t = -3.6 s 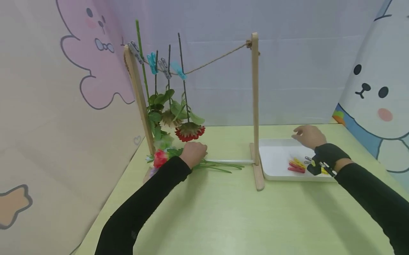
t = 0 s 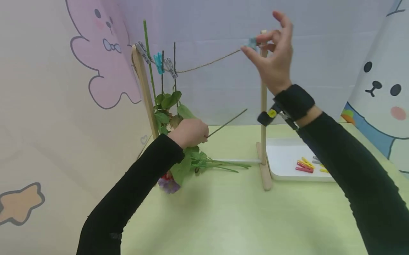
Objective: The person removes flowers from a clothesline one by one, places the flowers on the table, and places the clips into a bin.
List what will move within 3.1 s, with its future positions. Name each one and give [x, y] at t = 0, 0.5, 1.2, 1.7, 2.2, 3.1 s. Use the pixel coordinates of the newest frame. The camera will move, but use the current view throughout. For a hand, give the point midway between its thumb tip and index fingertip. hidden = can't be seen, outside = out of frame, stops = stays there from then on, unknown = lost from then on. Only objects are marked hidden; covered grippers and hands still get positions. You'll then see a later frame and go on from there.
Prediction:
blue clothespin: [252, 44] [305, 119] hidden hidden [319, 153] [319, 153]
left hand: [203, 143] [202, 148] [203, 162] stops
right hand: [256, 33] [299, 114] [312, 146] [318, 150] [321, 150] [310, 128]

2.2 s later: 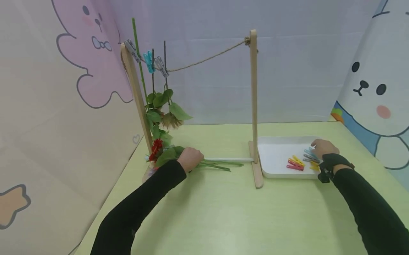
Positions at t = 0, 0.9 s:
right hand: [312, 148] [301, 127]

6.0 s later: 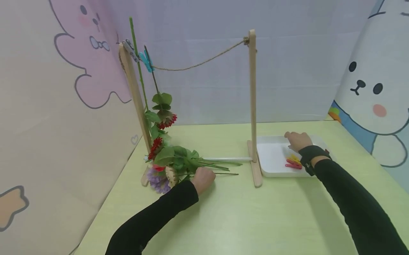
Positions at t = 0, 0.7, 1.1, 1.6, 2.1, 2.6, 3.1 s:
left hand: [208, 177] [206, 176] [208, 176] [206, 174] [192, 150] [159, 111] [156, 91]
right hand: [287, 143] [284, 148] [286, 148] [285, 134] [288, 83] [256, 32] [181, 58]

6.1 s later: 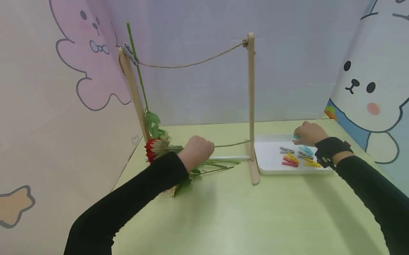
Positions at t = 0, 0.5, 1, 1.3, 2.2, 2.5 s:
red flower with round leaves: [176, 148] [184, 160] stops
blue clothespin: [297, 137] [292, 135] [289, 141] [288, 142] [287, 146] [287, 146]
left hand: [204, 149] [209, 167] [209, 168] [209, 167] [205, 162] [188, 146]
right hand: [294, 142] [289, 138] [286, 145] [286, 145] [286, 105] [309, 49]

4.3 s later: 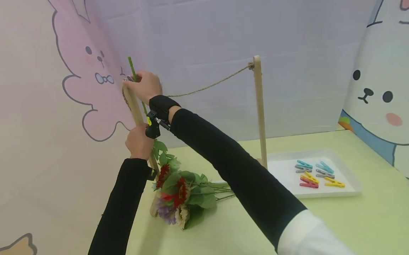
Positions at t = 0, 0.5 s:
right hand: [127, 83] [127, 74]

